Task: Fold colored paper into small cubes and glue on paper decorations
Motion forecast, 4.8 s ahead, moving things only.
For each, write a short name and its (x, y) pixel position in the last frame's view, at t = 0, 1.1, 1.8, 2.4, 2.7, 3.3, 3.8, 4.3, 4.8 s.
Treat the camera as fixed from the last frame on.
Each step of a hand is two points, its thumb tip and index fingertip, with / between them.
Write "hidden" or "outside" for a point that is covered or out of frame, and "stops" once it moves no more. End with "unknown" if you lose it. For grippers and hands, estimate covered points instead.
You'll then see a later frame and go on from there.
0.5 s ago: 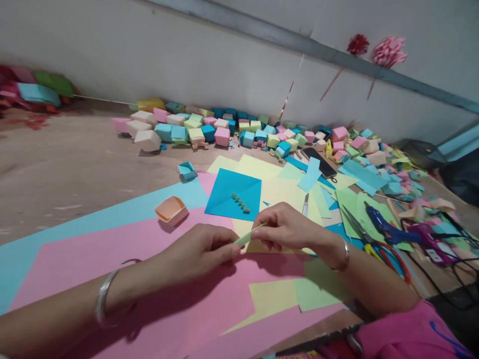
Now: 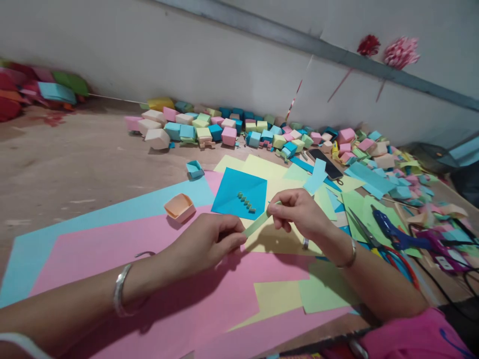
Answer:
light green paper strip: (257, 223) (239, 251) (240, 251) (242, 242) (240, 244) (239, 252) (247, 231) (246, 220) (244, 222)
left hand: (245, 236)/(238, 251) (244, 240)/(241, 255) (246, 238)/(238, 251) (245, 257)/(247, 242) (243, 257)/(247, 240) (236, 258)/(250, 258) (236, 243)/(248, 211) (239, 227)/(240, 224) (240, 229)/(237, 228)
right hand: (267, 209)/(270, 216) (255, 232)/(248, 237) (251, 254)/(240, 253) (253, 236)/(240, 226) (253, 231)/(238, 228) (256, 236)/(243, 240) (246, 235)/(245, 223) (256, 222)/(255, 219) (255, 223)/(253, 223)

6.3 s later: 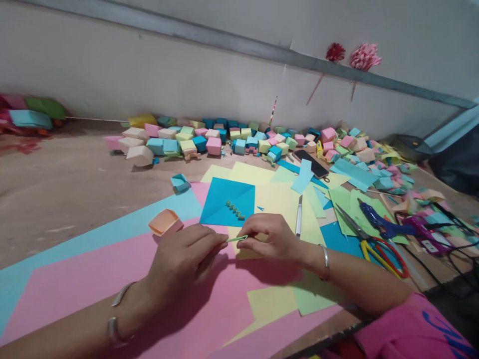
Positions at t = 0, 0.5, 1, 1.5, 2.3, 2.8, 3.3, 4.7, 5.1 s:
light green paper strip: (237, 239) (235, 239) (235, 235) (219, 212) (229, 224) (232, 228) (240, 236) (244, 246) (231, 220)
craft knife: (299, 217) (299, 217) (299, 217) (303, 232) (254, 229) (256, 233) (253, 231) (256, 237) (264, 223)
left hand: (220, 246)/(225, 245) (220, 247)/(224, 248) (221, 245)/(223, 247) (220, 219)/(211, 229) (228, 232)/(220, 239) (233, 235)/(226, 243) (230, 246)/(232, 258) (236, 257)/(239, 266) (223, 230)/(226, 238)
right hand: (236, 244)/(239, 245) (236, 240)/(238, 244) (243, 230)/(243, 226) (304, 209)/(297, 205) (255, 232)/(242, 232) (253, 235)/(241, 238) (250, 235)/(245, 241) (250, 241)/(248, 249) (260, 230)/(259, 230)

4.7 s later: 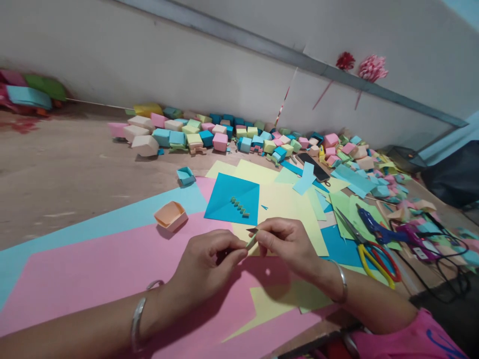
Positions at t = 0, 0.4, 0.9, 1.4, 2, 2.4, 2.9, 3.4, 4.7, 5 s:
light green paper strip: (251, 241) (239, 216) (245, 231) (238, 236) (240, 222) (242, 216) (241, 245) (238, 245) (242, 248) (241, 250)
craft knife: (262, 233) (269, 221) (309, 206) stops
left hand: (243, 252)/(246, 260) (232, 225)/(234, 233) (234, 240)/(237, 243) (231, 236)/(231, 248) (232, 229)/(228, 238) (237, 225)/(230, 234) (245, 240)/(236, 246) (241, 240)/(233, 243) (244, 241)/(238, 241) (244, 242)/(237, 246)
right hand: (259, 236)/(256, 244) (267, 227)/(267, 227) (259, 231)/(255, 222) (238, 237)/(247, 240) (244, 221)/(249, 228) (244, 223)/(245, 225) (244, 239)/(251, 245) (242, 243)/(241, 241) (248, 248)/(249, 240) (248, 248)/(247, 241)

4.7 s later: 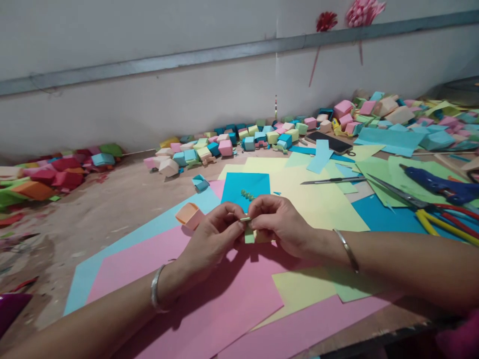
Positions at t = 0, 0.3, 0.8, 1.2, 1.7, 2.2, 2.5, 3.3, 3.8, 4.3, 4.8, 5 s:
light green paper strip: (248, 228) (247, 231) (246, 231) (246, 223) (243, 218) (249, 227) (243, 222) (248, 218) (242, 220) (243, 221) (241, 218) (240, 218)
left hand: (249, 222)/(243, 223) (250, 223)/(243, 227) (238, 230)/(242, 229) (249, 221)/(243, 216) (239, 225)/(243, 227) (252, 236)/(255, 231) (248, 227)/(249, 229) (241, 218)/(238, 224) (247, 227)/(243, 220) (243, 226)/(245, 222) (243, 223)/(241, 221) (243, 224)/(240, 221)
right hand: (253, 227)/(253, 219) (256, 229)/(252, 221) (244, 222)/(249, 219) (248, 220)/(249, 215) (246, 221)/(246, 225) (259, 227)/(264, 234) (252, 219)/(256, 230) (256, 224)/(243, 215) (254, 219)/(249, 225) stops

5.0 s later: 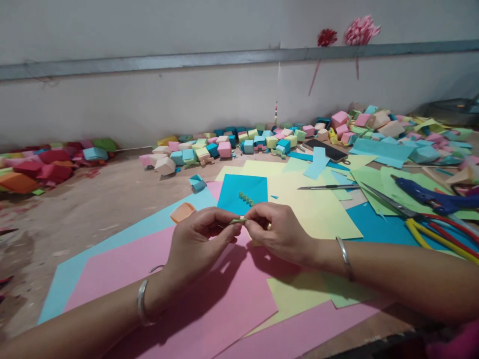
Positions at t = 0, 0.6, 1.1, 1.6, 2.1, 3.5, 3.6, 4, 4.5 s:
light green paper strip: (238, 220) (238, 220) (242, 224) (248, 227) (244, 231) (239, 214) (237, 216) (235, 218) (239, 229)
left hand: (240, 227)/(238, 224) (241, 226)/(239, 225) (233, 238)/(248, 231) (234, 231)/(252, 222) (246, 222)/(241, 231) (240, 223)/(237, 203) (242, 224)/(236, 204) (235, 222)/(231, 213) (229, 221)/(235, 224)
right hand: (250, 223)/(246, 229) (251, 222)/(248, 231) (244, 227)/(243, 233) (244, 222)/(240, 224) (246, 231)/(240, 210) (251, 215)/(235, 205) (249, 219)/(232, 207) (244, 223)/(233, 214) (239, 230)/(244, 224)

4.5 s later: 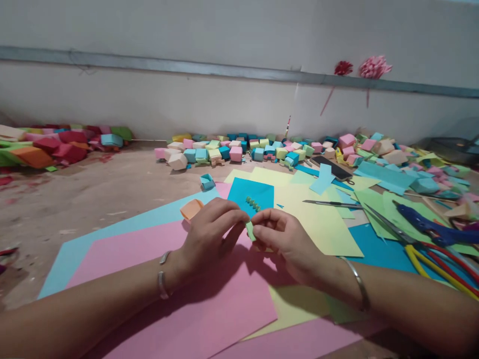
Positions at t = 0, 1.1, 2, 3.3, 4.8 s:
left hand: (241, 221)/(247, 224) (246, 234)/(247, 241) (251, 244)/(253, 249) (245, 227)/(248, 231) (252, 226)/(250, 222)
right hand: (252, 231)/(255, 226) (251, 238)/(251, 232) (252, 241)/(256, 243) (254, 233)/(257, 224) (261, 232)/(249, 230)

